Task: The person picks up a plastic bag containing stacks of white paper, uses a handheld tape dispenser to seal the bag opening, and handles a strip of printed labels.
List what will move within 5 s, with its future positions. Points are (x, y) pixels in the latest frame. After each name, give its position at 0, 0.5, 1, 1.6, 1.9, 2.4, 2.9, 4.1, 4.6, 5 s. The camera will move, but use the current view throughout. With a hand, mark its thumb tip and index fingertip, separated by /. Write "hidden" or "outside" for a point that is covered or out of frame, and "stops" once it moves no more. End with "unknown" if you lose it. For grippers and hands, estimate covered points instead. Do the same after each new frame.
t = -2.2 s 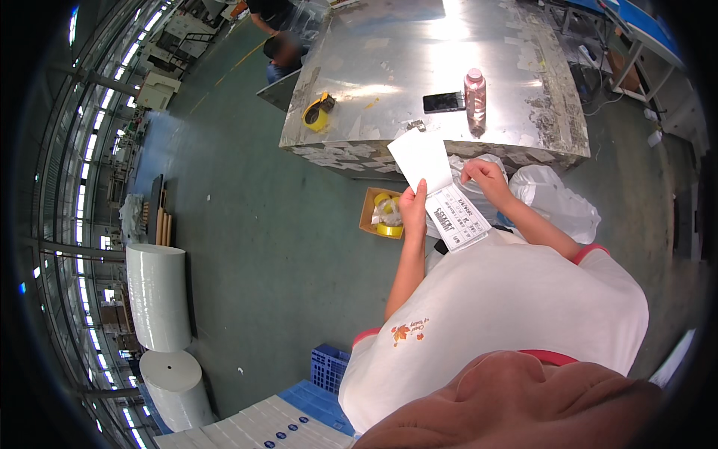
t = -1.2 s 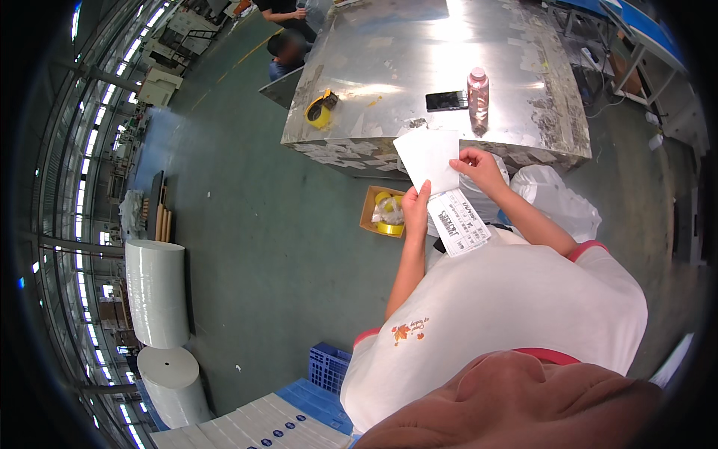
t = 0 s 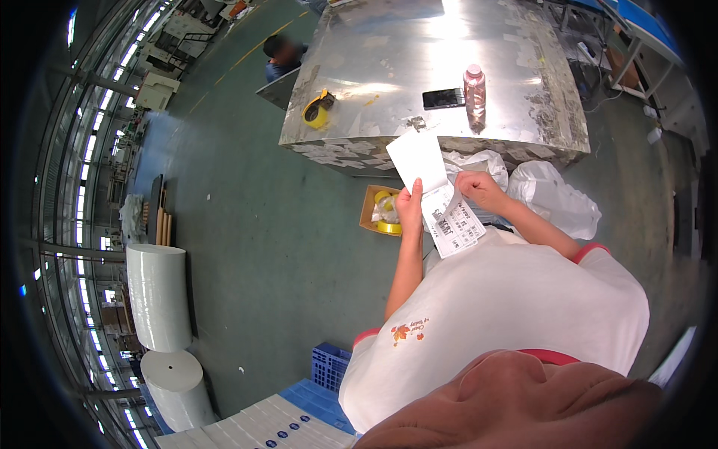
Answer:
strip of printed white labels: (436, 194) (443, 194) (444, 192) (439, 197) (448, 197) (440, 201) (444, 201) (453, 196) (456, 200) (453, 193)
left hand: (417, 181)/(425, 181) (420, 182)/(429, 181) (428, 183)/(433, 182) (415, 184)/(429, 184) (433, 187)/(437, 187) (418, 188)/(428, 187) (420, 189)/(430, 188) (442, 190)/(440, 186) (425, 186)/(433, 189) (406, 184)/(423, 182)
right hand: (457, 191)/(459, 193) (455, 169)/(459, 172) (458, 177)/(464, 186) (459, 195)/(464, 202) (456, 169)/(456, 171) (461, 204)/(461, 210) (458, 182)/(461, 188) (461, 147)/(453, 136) (473, 187)/(467, 178) (473, 193)/(463, 179)

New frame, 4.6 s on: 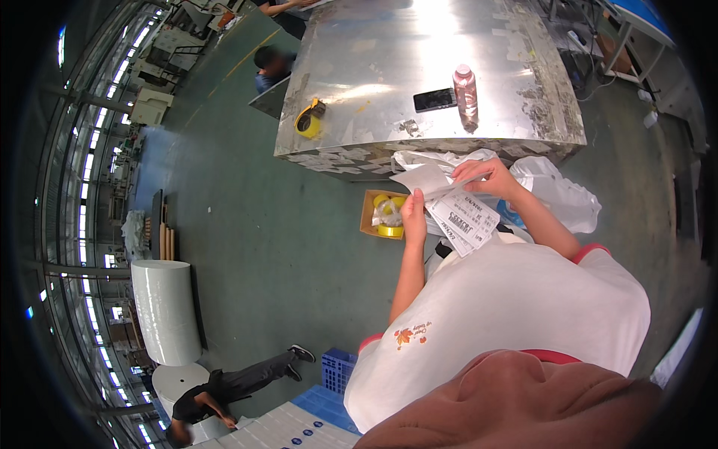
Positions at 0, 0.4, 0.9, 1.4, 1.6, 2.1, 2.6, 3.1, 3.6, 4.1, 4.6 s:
strip of printed white labels: (451, 207) (448, 199) (458, 208) (467, 190) (469, 165) (460, 146) (456, 161) (446, 150) (455, 158) (449, 161) (441, 175)
left hand: (419, 193)/(428, 195) (400, 192)/(417, 189) (438, 191)/(439, 179) (410, 185)/(416, 173) (443, 189)/(430, 156) (424, 169)/(439, 150) (421, 153)/(435, 146) (440, 162)/(461, 165) (443, 168)/(465, 173) (446, 178)/(469, 178) (441, 195)/(454, 197)
right hand: (467, 192)/(460, 184) (467, 199)/(457, 185) (455, 189)/(448, 196) (464, 178)/(453, 174) (468, 151)/(451, 150) (493, 140)/(473, 137) (475, 165)/(461, 162) (496, 103)/(468, 107) (459, 176)/(454, 161) (456, 171)/(452, 154) (445, 189)/(444, 170)

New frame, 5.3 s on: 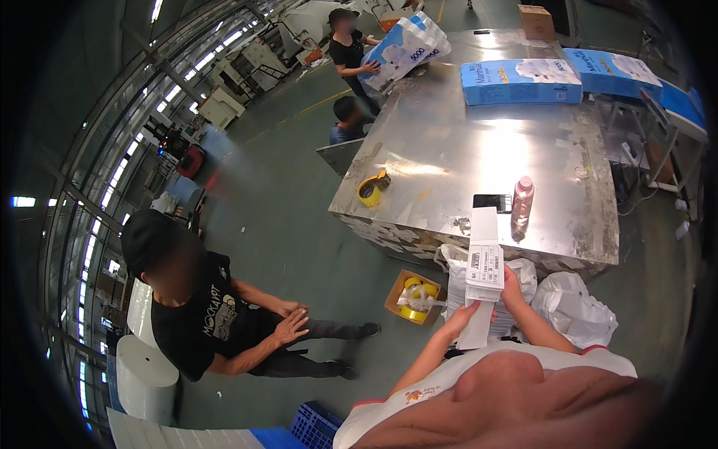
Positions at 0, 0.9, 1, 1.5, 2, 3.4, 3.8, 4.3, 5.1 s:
strip of printed white labels: (484, 275) (502, 270) (502, 271) (502, 271) (501, 271) (495, 265) (492, 274) (495, 264) (458, 299)
left hand: (478, 298)/(490, 306) (481, 314)/(490, 322) (481, 316)/(490, 323) (482, 309)/(495, 321) (484, 309)/(496, 320) (471, 310)/(476, 318) (464, 322)/(471, 322) (460, 313)/(467, 319) (441, 254)/(464, 253)
right hand: (493, 271)/(490, 264) (520, 248)/(498, 241) (522, 253)/(497, 238) (513, 255)/(498, 227) (508, 252)/(497, 218) (527, 219)/(532, 195) (530, 223)/(539, 219) (536, 206)/(548, 205) (485, 343)/(485, 341)

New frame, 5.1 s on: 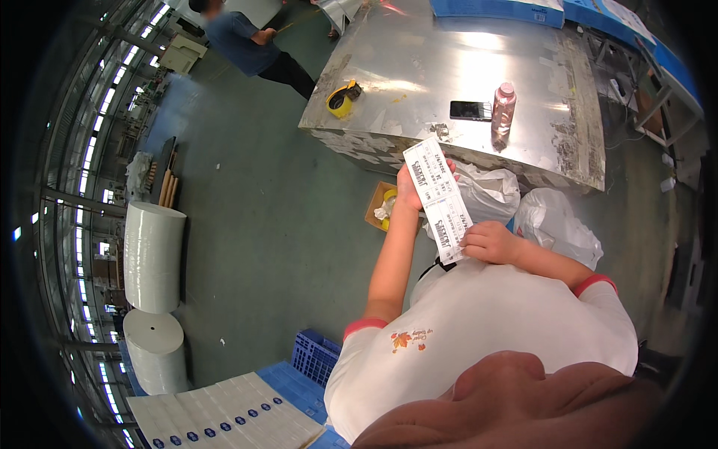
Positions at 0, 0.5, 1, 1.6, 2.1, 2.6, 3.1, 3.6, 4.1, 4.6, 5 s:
strip of printed white labels: (440, 202) (455, 212) (461, 239) (465, 222) (464, 232) (494, 207) (557, 98) (524, 132) stops
left hand: (419, 154)/(443, 153) (448, 191)/(461, 192) (467, 220)/(480, 230) (452, 237)/(460, 244) (447, 245)/(453, 246) (456, 220)/(461, 218) (538, 139)/(513, 101) (508, 228)/(507, 224) (480, 243)/(486, 241) (355, 284)/(363, 280) (308, 282)/(315, 276)
right hand: (472, 251)/(472, 249) (466, 208)/(469, 188) (472, 227)/(472, 220) (494, 195)/(495, 190) (499, 215)/(495, 214) (527, 200)/(523, 198) (587, 125)/(580, 121) (521, 178)/(516, 180) (492, 216)/(485, 215) (379, 248)/(375, 250) (329, 252)/(326, 255)

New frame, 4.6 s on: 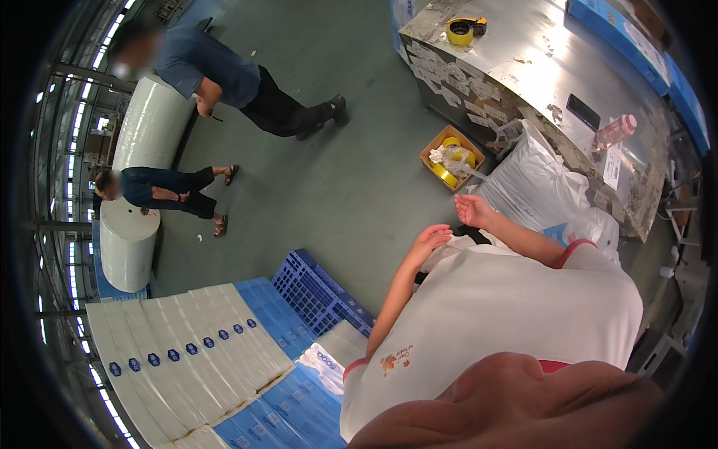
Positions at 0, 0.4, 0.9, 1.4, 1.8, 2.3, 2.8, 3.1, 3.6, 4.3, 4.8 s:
clear plastic bag of white paper stacks: (406, 17) (406, 17) (406, 17) (406, 17) (406, 17) (406, 17) (421, 2) (421, 5) (421, 9) (378, 44) (328, 111)
left hand: (442, 231)/(448, 227) (375, 208)/(384, 203) (306, 142)/(314, 141) (281, 87)/(287, 87) (293, 49)/(299, 50) (321, 17)/(325, 19) outside/(375, 5) (373, 10)/(368, 9) (352, 14)/(352, 18) (354, 4)/outside (351, 71)/(346, 74)
right hand: (463, 197)/(458, 197) (400, 180)/(396, 182) (334, 122)/(331, 122) (324, 70)/(320, 70) (360, 29)/(370, 31) outside (390, 5)/(376, 16) (379, 2)/(370, 9) (378, 13)/(371, 11) (345, 74)/(341, 74) (278, 136)/(273, 132)

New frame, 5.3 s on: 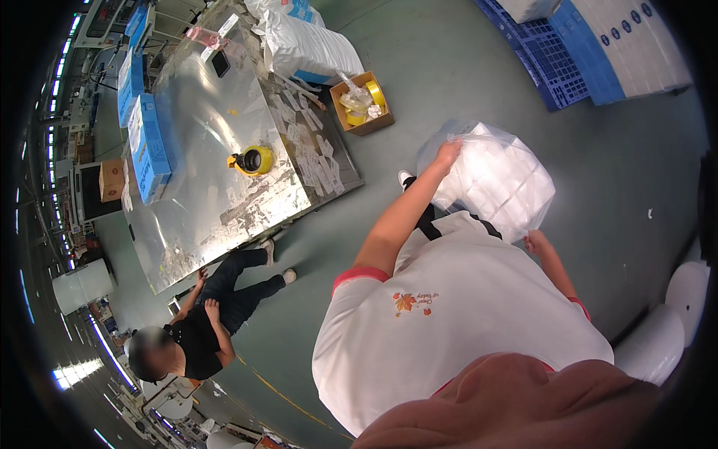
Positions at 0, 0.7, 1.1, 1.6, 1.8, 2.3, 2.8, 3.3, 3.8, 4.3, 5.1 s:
clear plastic bag of white paper stacks: (491, 184) (434, 120) (440, 115) (439, 107) (441, 105) (441, 106) (437, 100) (434, 106) (424, 114) stops
left hand: (460, 139)/(462, 145) (356, 131)/(359, 137) (354, 138)/(353, 143) (324, 146)/(324, 152) (394, 158)/(396, 163) (379, 141)/(374, 137) unknown
right hand: (525, 234)/(525, 238) (509, 96)/(518, 104) (513, 72)/(522, 79) (533, 39)/(536, 52) (523, 114)/(531, 122) (481, 80)/(476, 72) (454, 69)/(450, 95) (468, 117)/(463, 122) (463, 109)/(459, 116) (466, 108)/(463, 116) (478, 127)/(475, 129)

